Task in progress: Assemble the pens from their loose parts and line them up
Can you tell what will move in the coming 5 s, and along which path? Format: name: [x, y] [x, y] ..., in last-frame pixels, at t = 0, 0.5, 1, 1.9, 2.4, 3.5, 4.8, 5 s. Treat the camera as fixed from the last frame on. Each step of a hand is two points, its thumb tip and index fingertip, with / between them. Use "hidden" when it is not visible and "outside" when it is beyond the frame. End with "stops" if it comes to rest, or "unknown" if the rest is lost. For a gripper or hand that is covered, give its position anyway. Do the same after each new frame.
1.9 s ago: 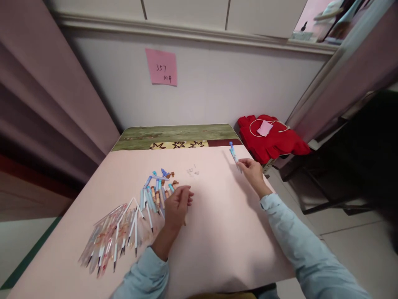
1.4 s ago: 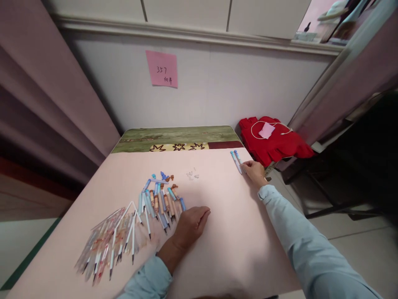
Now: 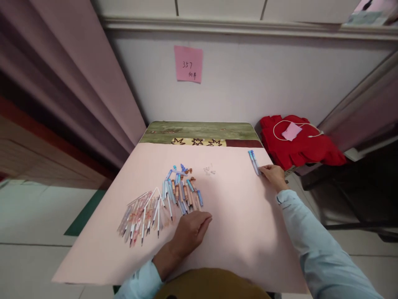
left hand: [209, 220]/[213, 219] [190, 220]/[194, 218] [167, 205]/[169, 202] [176, 210]/[178, 209] [189, 218]/[192, 218] [164, 202]/[165, 200] [185, 201]/[184, 193] [185, 201]/[184, 182]
right hand: [261, 168]/[262, 171] [262, 168]/[263, 171] [206, 190]/[207, 193] [204, 198]/[205, 202] [203, 196]/[206, 199] [210, 192]/[211, 196] [215, 191]/[214, 194] [215, 191]/[214, 194]

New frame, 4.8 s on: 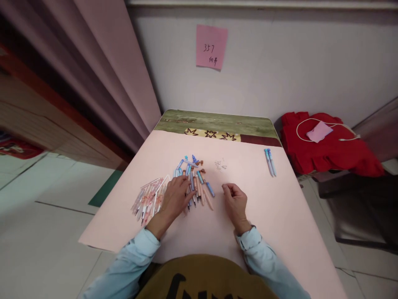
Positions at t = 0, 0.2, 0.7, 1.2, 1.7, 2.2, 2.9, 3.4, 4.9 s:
pale blue pen barrel: hidden hidden hidden [198, 187] [223, 190] [216, 188] [224, 180] stops
left hand: [194, 191]/[193, 184] [194, 192]/[194, 172] [192, 191]/[193, 172] [205, 201]/[200, 181] [217, 194]/[214, 185] [214, 180]/[212, 181] [168, 176]/[166, 177] [171, 177]/[168, 180] [170, 173]/[167, 176]
right hand: [225, 186]/[223, 189] [225, 186]/[223, 188] [225, 186]/[223, 188] [220, 191]/[220, 185] [220, 195]/[218, 189] [221, 189]/[215, 194] [226, 185]/[225, 182] stops

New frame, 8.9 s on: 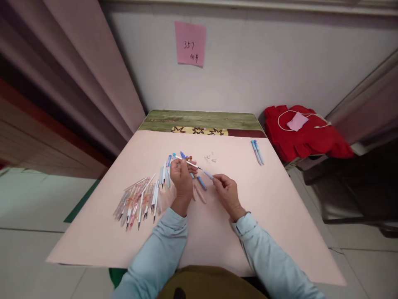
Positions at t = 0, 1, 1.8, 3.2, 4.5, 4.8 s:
white pen refill: [190, 164] [194, 166] [208, 163] [200, 168] [196, 167] [196, 167]
left hand: [184, 160]/[185, 163] [194, 163]/[194, 166] [203, 165]/[206, 162] [200, 165]/[198, 163] [195, 162]/[195, 166] [193, 161]/[194, 165]

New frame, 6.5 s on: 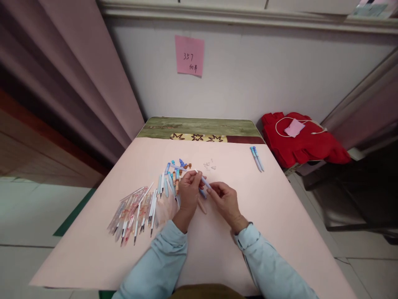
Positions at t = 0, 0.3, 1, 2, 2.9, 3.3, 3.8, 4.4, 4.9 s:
pale blue pen barrel: [206, 184] [209, 184] [209, 185] [199, 177] [209, 183] stops
white pen refill: [199, 174] [201, 175] [202, 174] [189, 170] [203, 171] stops
left hand: [201, 172]/[200, 176] [207, 176]/[200, 166] [207, 176]/[200, 167] [197, 172]/[186, 164] [209, 180]/[204, 166] [209, 179]/[202, 164] [209, 179]/[204, 167] [204, 174]/[197, 166] [207, 175]/[199, 166]
right hand: [209, 189]/[209, 187] [211, 188]/[210, 189] [209, 188]/[209, 186] [218, 183]/[215, 181] [210, 189]/[209, 186] [209, 189]/[208, 186] [209, 189]/[208, 186] [215, 184]/[209, 186] [209, 188]/[207, 184]

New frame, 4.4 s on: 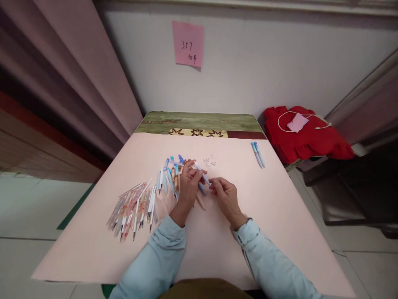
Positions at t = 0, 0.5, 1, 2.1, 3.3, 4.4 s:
pale blue pen barrel: [205, 179] [206, 179] [204, 179] [213, 176] [225, 165] [227, 167]
white pen refill: [197, 168] [200, 167] [198, 170] [215, 164] [225, 156] [224, 158]
left hand: [203, 170]/[196, 162] [206, 172]/[198, 162] [198, 168]/[194, 166] [195, 167]/[198, 164] [198, 159]/[198, 157] [186, 164]/[187, 165]
right hand: [215, 180]/[209, 183] [209, 184]/[206, 181] [208, 185]/[206, 184] [212, 178]/[212, 179] [225, 169]/[226, 170] [229, 170]/[227, 172]

